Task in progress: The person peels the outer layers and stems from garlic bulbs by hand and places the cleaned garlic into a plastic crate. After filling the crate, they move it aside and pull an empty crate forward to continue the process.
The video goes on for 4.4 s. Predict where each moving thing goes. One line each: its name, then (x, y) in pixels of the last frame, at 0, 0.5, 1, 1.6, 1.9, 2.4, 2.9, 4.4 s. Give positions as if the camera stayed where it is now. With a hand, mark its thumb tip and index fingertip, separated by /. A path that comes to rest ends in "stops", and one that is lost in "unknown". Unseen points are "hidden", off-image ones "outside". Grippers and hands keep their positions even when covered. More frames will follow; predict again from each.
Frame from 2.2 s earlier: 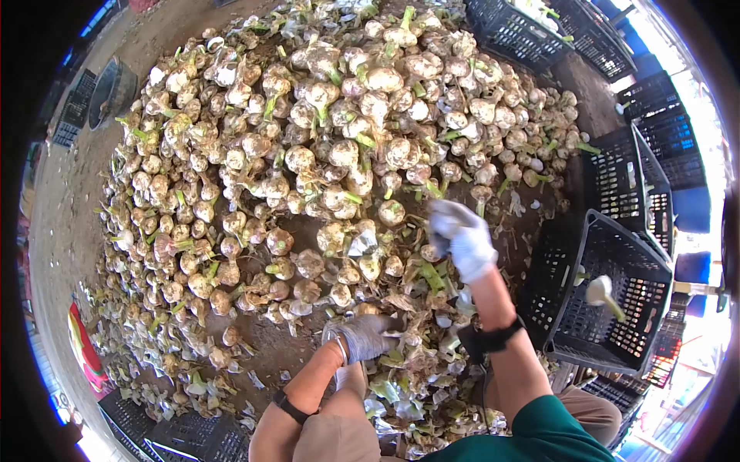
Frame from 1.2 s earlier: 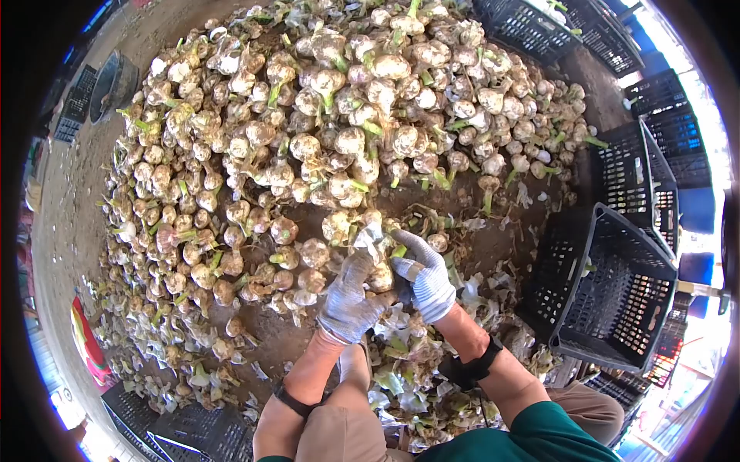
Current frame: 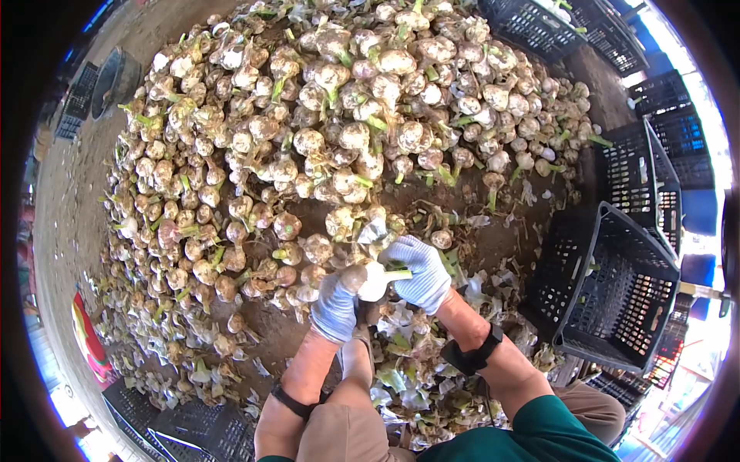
garlic bulb with green stem: (371, 281) (384, 279) (410, 241) (610, 255) hidden hidden hidden hidden
small garlic bulb: (442, 239) (442, 239) (442, 239) (442, 239) (421, 251) (384, 279) (376, 283) (372, 286)
left hand: (358, 267)/(374, 266) (357, 260)/(355, 252) (378, 308)/(383, 301) (408, 324)/(407, 315) (400, 284)/(398, 269) (394, 295)/(378, 256) (369, 281)/(369, 258) (380, 287)/(382, 276)
right hand: (393, 270)/(386, 258) (405, 257)/(399, 261) (434, 227)/(428, 237) (454, 240)/(455, 221) (426, 262)/(426, 239) (393, 267)/(395, 243) (405, 277)/(391, 246) (393, 302)/(401, 285)

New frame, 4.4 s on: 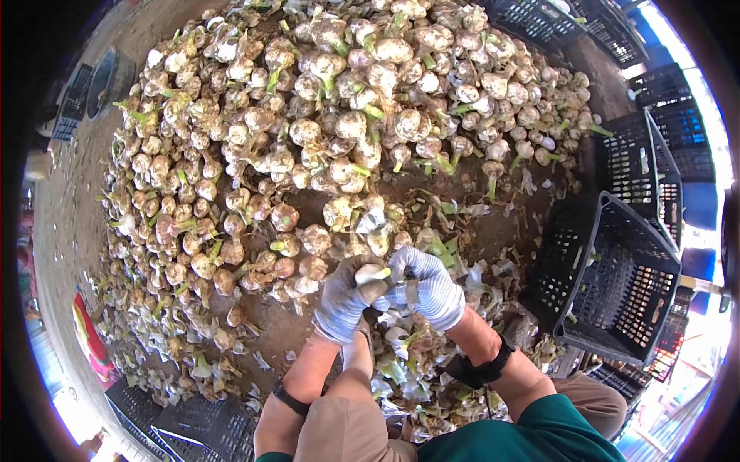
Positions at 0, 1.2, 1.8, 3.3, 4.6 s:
small garlic bulb: (370, 276) (407, 256) (359, 318) (362, 304) hidden
garlic bulb with thick stem: (377, 243) (377, 243) (378, 242) (368, 265) (402, 237)
left hand: (378, 277)/(380, 266) (366, 307)/(370, 290) (368, 300)/(373, 288) (371, 278)/(370, 247) (387, 301)/(392, 288)
right hand: (392, 292)/(400, 275) (423, 239)/(415, 240) (391, 235)/(402, 234) (390, 267)/(393, 226) (425, 225)/(421, 227)

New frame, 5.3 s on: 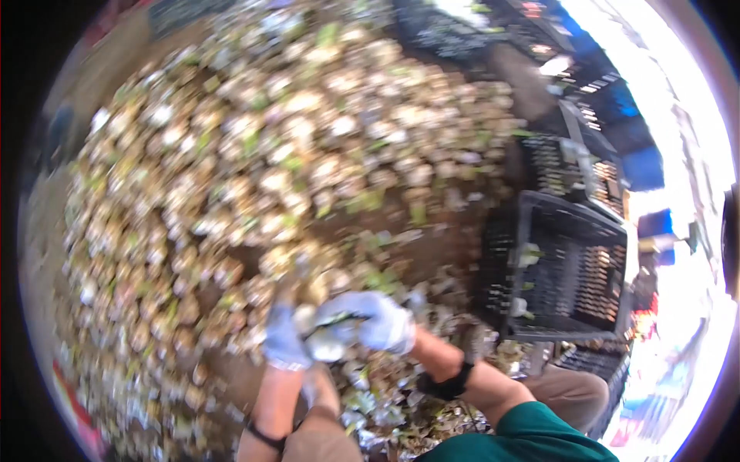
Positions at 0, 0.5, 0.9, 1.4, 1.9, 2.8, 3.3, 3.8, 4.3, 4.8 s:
small garlic bulb: (305, 319) (604, 156) hidden hidden hidden hidden hidden hidden hidden hidden
garlic bulb with thick stem: (327, 345) (587, 163) hidden hidden hidden hidden hidden hidden hidden hidden
garlic bulb with green stem: hidden hidden (318, 334) (327, 310) (321, 311) (307, 307) (315, 317) (324, 315) (349, 279) (348, 283)
left hand: (290, 280)/(309, 275) (374, 394)/(377, 378) (354, 366)/(353, 357) (340, 324)/(317, 289) (345, 328)/(332, 304) (312, 314)/(305, 292) (300, 310)/(317, 305) (307, 307)/(301, 295) (321, 347)/(320, 338) (343, 305)/(339, 306)
right hand: (340, 330)/(324, 316) (588, 165)/(590, 146) (394, 308)/(388, 296) (346, 294)/(340, 304) (341, 300)/(344, 271) (332, 299)/(332, 269) (332, 307)/(322, 295) (337, 300)/(334, 300) (369, 265)/(369, 275) (375, 270)/(372, 273)

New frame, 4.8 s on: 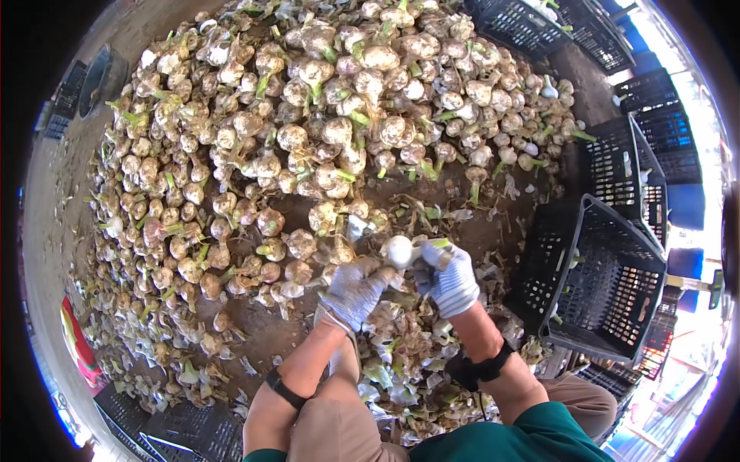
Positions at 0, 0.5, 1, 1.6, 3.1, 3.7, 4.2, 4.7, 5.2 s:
garlic bulb with green stem: (399, 251) (590, 240) hidden hidden hidden hidden hidden hidden hidden
small garlic bulb: (388, 247) (388, 247) (375, 269) (370, 285) (358, 292) (356, 271) (373, 280) (378, 265) (381, 271)
left hand: (393, 272)/(386, 273) (362, 305)/(364, 294) (375, 279)/(375, 263) (380, 300)/(369, 258) (354, 284)/(361, 277) (367, 287)/(351, 260) (350, 276)/(339, 254) (375, 272)/(373, 268) (369, 279)/(370, 275)
right hand: (432, 242)/(427, 244) (401, 253)/(393, 237) (391, 265)/(389, 260) (380, 272)/(383, 248) (388, 281)/(367, 259) (400, 271)/(397, 251) (387, 273)/(386, 273) (393, 277)/(394, 265) (395, 282)/(392, 269)

